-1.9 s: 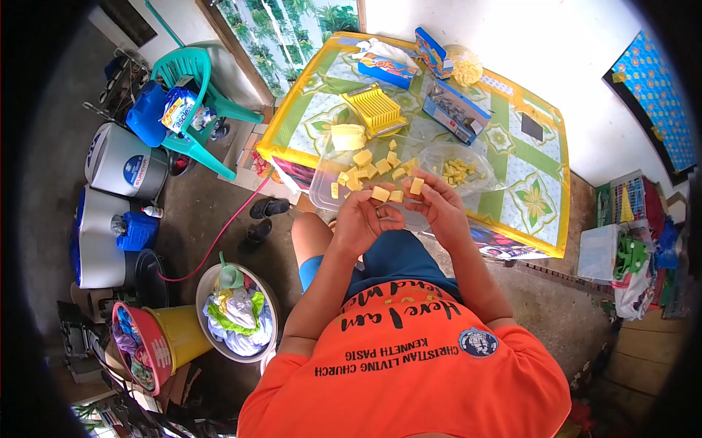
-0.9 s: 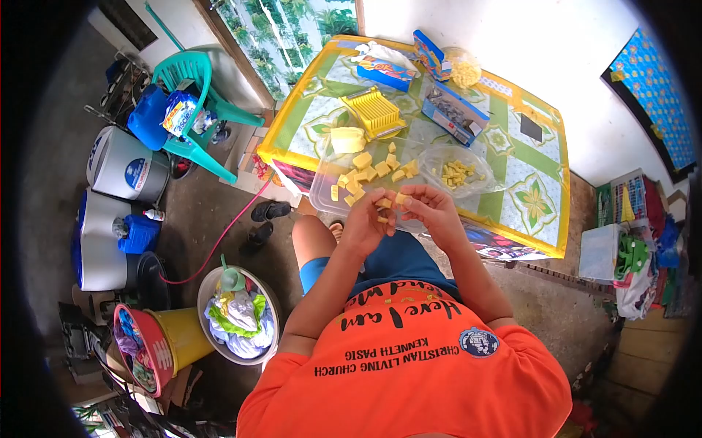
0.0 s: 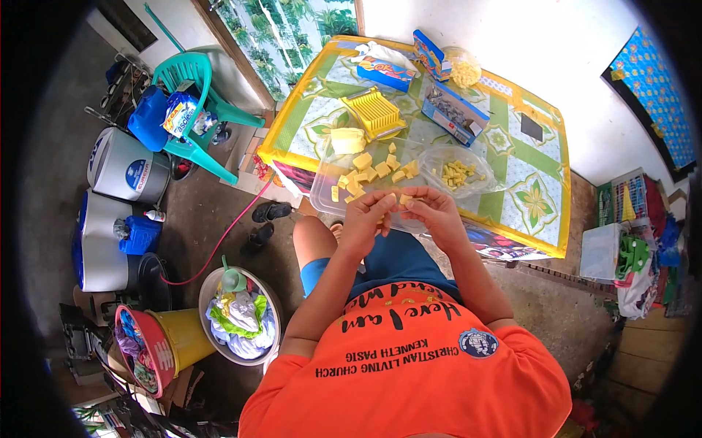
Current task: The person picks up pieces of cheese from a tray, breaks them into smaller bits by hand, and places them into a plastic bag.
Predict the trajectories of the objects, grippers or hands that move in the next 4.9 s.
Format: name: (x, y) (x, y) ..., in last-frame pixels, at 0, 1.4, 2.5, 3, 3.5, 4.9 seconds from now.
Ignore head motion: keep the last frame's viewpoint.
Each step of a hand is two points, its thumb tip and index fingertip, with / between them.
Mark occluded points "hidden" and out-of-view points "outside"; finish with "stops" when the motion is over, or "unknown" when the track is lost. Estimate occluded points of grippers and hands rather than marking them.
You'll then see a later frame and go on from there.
yellow cheese piece: (405, 200) (398, 201) (404, 201) (407, 199) (417, 193) (472, 170)
left hand: (391, 196)/(397, 195) (392, 199)/(398, 199) (402, 209)/(403, 199) (407, 213)/(406, 197) (406, 212)/(401, 190) (384, 207)/(387, 186)
right hand: (411, 202)/(404, 193) (410, 204)/(407, 196) (411, 199)/(406, 190) (414, 196)/(409, 187) (425, 194)/(421, 183) (463, 171)/(470, 162)

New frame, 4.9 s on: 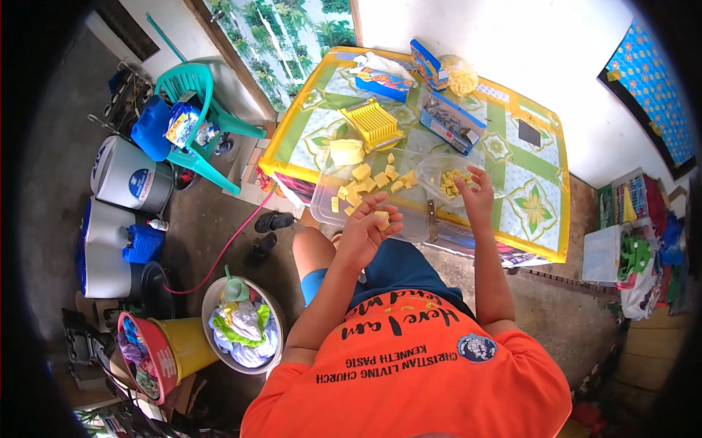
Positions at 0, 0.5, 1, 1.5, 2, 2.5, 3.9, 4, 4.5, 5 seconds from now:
yellow cheese piece: (382, 217) (387, 209) (393, 206) (398, 207) (404, 204) (394, 204) (383, 204) (384, 205) (394, 198) (407, 223)
small yellow cheese piece: (383, 226) (384, 225) (387, 230) (387, 232) (386, 231) hidden hidden hidden (366, 217) (372, 220)
left hand: (381, 217)/(384, 196) (382, 208)/(389, 198) (382, 206)/(396, 209) (390, 212)/(400, 217) (384, 205)/(400, 212) (391, 213)/(395, 202) (386, 217)/(386, 201) (387, 216)/(384, 201) (344, 189)/(375, 186) (343, 193)/(376, 183)
right hand: (460, 179)/(467, 171) (397, 221)/(395, 202) (401, 213)/(396, 197) (404, 212)/(399, 200) (410, 209)/(410, 188) (403, 214)/(395, 197) (393, 210)/(393, 188) (393, 210)/(393, 187) (407, 192)/(395, 185) (380, 229)/(378, 207)

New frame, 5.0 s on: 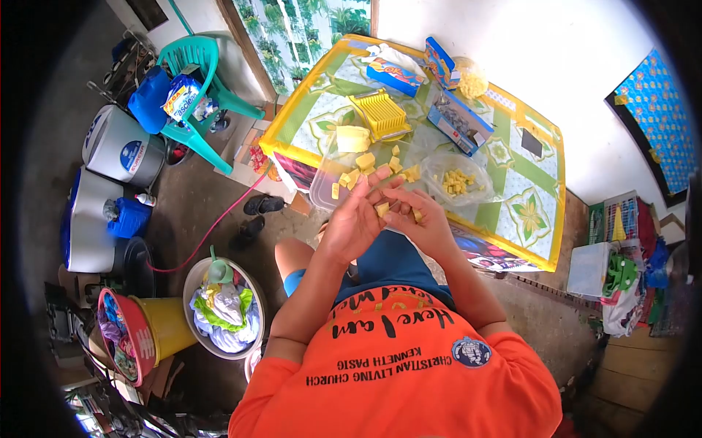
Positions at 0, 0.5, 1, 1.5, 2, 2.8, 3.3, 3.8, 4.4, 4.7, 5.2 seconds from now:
yellow cheese piece: (417, 216) (430, 215) (427, 212) (422, 216) (425, 219) (424, 224) (432, 217) (460, 183) (463, 178) (464, 176) hidden
small yellow cheese piece: (382, 209) (398, 208) (374, 207) hidden hidden (372, 225) (372, 214) (375, 214) (374, 213) (369, 214) (384, 211)
left hand: (356, 178)/(389, 172) (387, 212)/(396, 205) (369, 204)/(382, 195) (381, 206)/(389, 210) (382, 208)/(390, 209) (377, 205)/(390, 207) (363, 194)/(384, 186) (370, 211)/(385, 185) (366, 199)/(383, 193) (364, 197)/(379, 209) (372, 200)/(393, 198)
right hand: (389, 219)/(389, 197) (399, 217)/(406, 208) (405, 211)/(405, 202) (398, 222)/(396, 209) (399, 219)/(395, 201) (415, 198)/(403, 192) (422, 195)/(416, 185) (465, 170)/(462, 166) (472, 167)/(464, 165) (472, 166)/(466, 163) (435, 193)/(436, 184)

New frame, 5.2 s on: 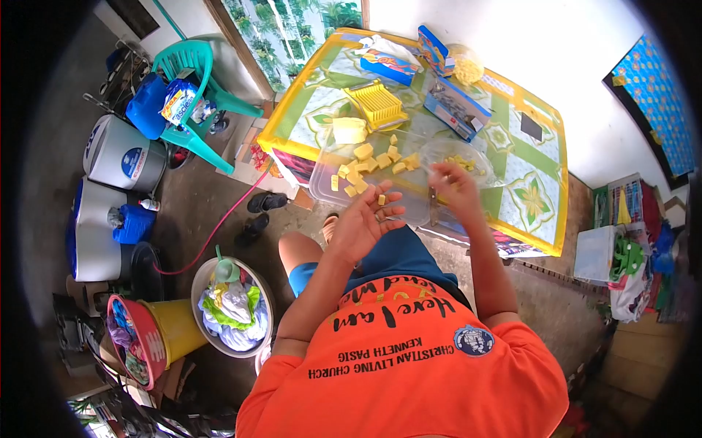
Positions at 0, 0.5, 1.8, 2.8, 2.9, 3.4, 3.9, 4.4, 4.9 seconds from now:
small yellow cheese piece: (382, 199) (392, 204) (407, 223) (436, 185) (457, 168) (472, 172) (403, 188) (394, 192) (395, 196)
left hand: (369, 188)/(391, 186) (379, 194)/(397, 188) (402, 232)/(407, 226) (408, 207)/(419, 204) (411, 210)/(420, 203) (402, 211)/(411, 206) (403, 204)/(396, 185) (386, 198)/(387, 193) (379, 198)/(390, 200)
right hand: (433, 179)/(434, 170) (397, 214)/(394, 197) (412, 226)/(402, 217) (442, 182)/(436, 181) (457, 166)/(455, 164) (470, 160)/(467, 150) (407, 190)/(397, 175) (401, 202)/(396, 183) (410, 194)/(401, 184)

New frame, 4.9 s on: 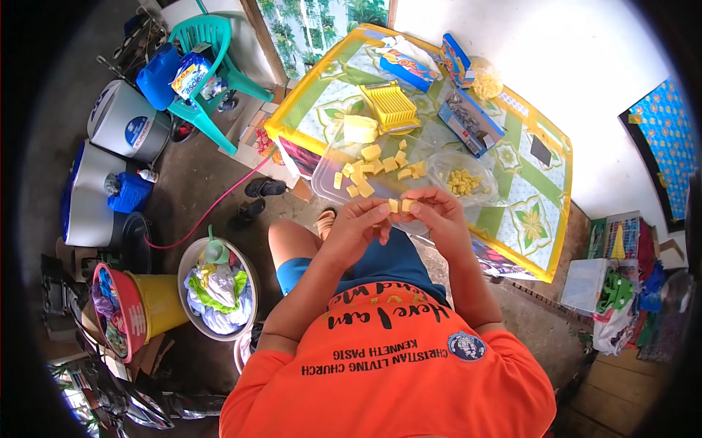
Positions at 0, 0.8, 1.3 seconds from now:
left hand: (384, 207)/(395, 209) (391, 211)/(402, 217) (397, 194)/(411, 211)

